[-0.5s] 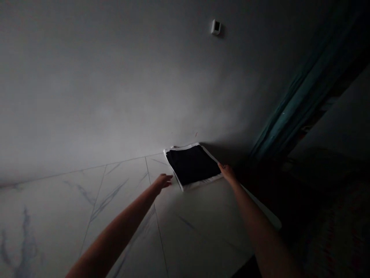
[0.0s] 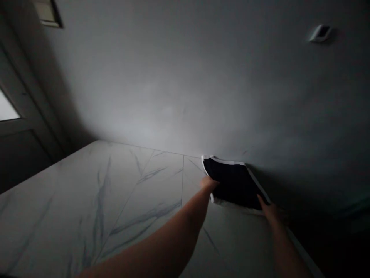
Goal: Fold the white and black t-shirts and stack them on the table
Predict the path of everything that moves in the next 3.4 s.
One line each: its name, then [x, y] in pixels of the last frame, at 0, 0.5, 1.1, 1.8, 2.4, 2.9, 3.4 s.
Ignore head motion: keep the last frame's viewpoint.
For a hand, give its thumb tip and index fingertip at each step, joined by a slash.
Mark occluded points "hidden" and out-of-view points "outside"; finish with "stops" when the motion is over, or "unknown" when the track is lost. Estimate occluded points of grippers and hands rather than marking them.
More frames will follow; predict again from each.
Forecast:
navy t-shirt: [236, 184] [218, 196] [130, 231] [129, 230] [123, 139] [65, 156] [49, 175]
plain white t-shirt: [237, 207] [217, 226] outside outside stops
left hand: [222, 184]/[216, 181] [194, 194]/[191, 189] [102, 230]/[102, 225] [125, 189]/[135, 183] [85, 90]/[88, 91] unknown
right hand: [258, 194]/[269, 205] [241, 207]/[244, 211] [169, 261]/[176, 264] [164, 197]/[159, 195] [146, 104]/[146, 102] [66, 174]/[67, 173] [148, 191]/[146, 186]

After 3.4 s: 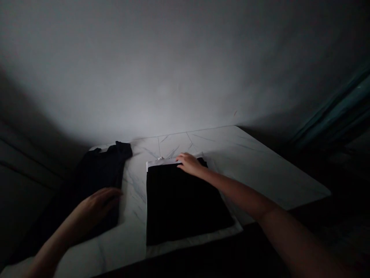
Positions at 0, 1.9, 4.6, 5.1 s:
white t-shirt with blue lettering: hidden hidden [170, 155] [62, 146]
left hand: [121, 197]/[124, 195] [124, 189]/[126, 187] unknown
right hand: [177, 169]/[174, 166] [172, 168]/[169, 166] [186, 98]/[184, 94] [89, 178]/[84, 171]

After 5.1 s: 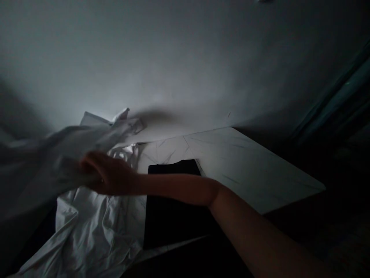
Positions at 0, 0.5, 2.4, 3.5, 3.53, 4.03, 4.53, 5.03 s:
white t-shirt with blue lettering: [64, 154] [132, 181] stops
black t-shirt with white neck label: [176, 210] [181, 203] [90, 200] [90, 200] [90, 200] [90, 200] [90, 200] [87, 209]
right hand: [87, 181]/[82, 175] [174, 172]/[172, 169] [150, 224]/[142, 214] [216, 181]/[214, 172] [216, 181]/[214, 172] [217, 181]/[215, 172] [203, 186]/[199, 184] [90, 247]/[78, 262]

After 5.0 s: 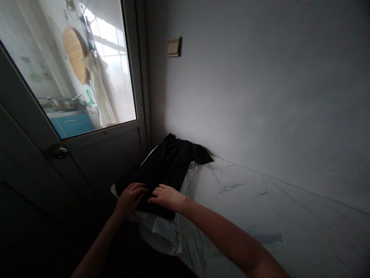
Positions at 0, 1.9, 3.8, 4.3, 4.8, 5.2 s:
black t-shirt with white neck label: [162, 174] [256, 168] [247, 247] [239, 208] [264, 211] [279, 242]
right hand: [156, 201]/[148, 204] outside [313, 221]/[308, 224] [280, 181]/[278, 179] [307, 175]/[306, 178] [297, 190]/[297, 190]

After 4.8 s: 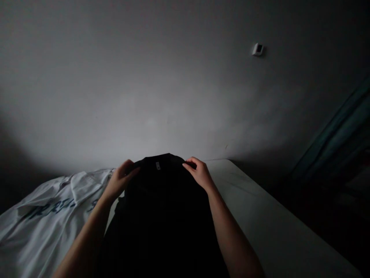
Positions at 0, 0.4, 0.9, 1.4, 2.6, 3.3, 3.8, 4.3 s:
black t-shirt with white neck label: [162, 222] [160, 271] [166, 245] [158, 258] [163, 253] [156, 254] stops
left hand: [138, 169]/[136, 170] [162, 202]/[161, 193] [149, 190]/[148, 187] [159, 194]/[156, 191] [160, 196]/[159, 198] [153, 196]/[147, 194] [150, 190]/[147, 184] [151, 194]/[145, 190]
right hand: [182, 164]/[183, 166] [163, 195]/[160, 197] [188, 181]/[190, 184] [156, 193]/[161, 195] [201, 167]/[203, 163] [175, 182]/[177, 181] [169, 186]/[170, 183] [169, 189]/[169, 188]

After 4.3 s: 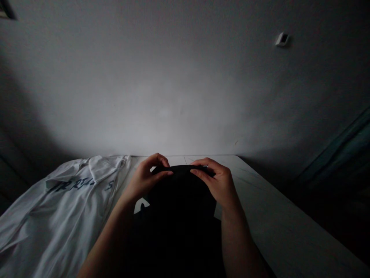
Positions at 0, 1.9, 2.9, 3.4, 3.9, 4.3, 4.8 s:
black t-shirt with white neck label: [178, 224] [181, 218] [171, 208] [177, 208] [180, 206] [176, 210] [174, 249]
right hand: [191, 168]/[190, 168] [249, 148]/[247, 154] [194, 159]/[195, 159] [204, 166]/[211, 166] unknown

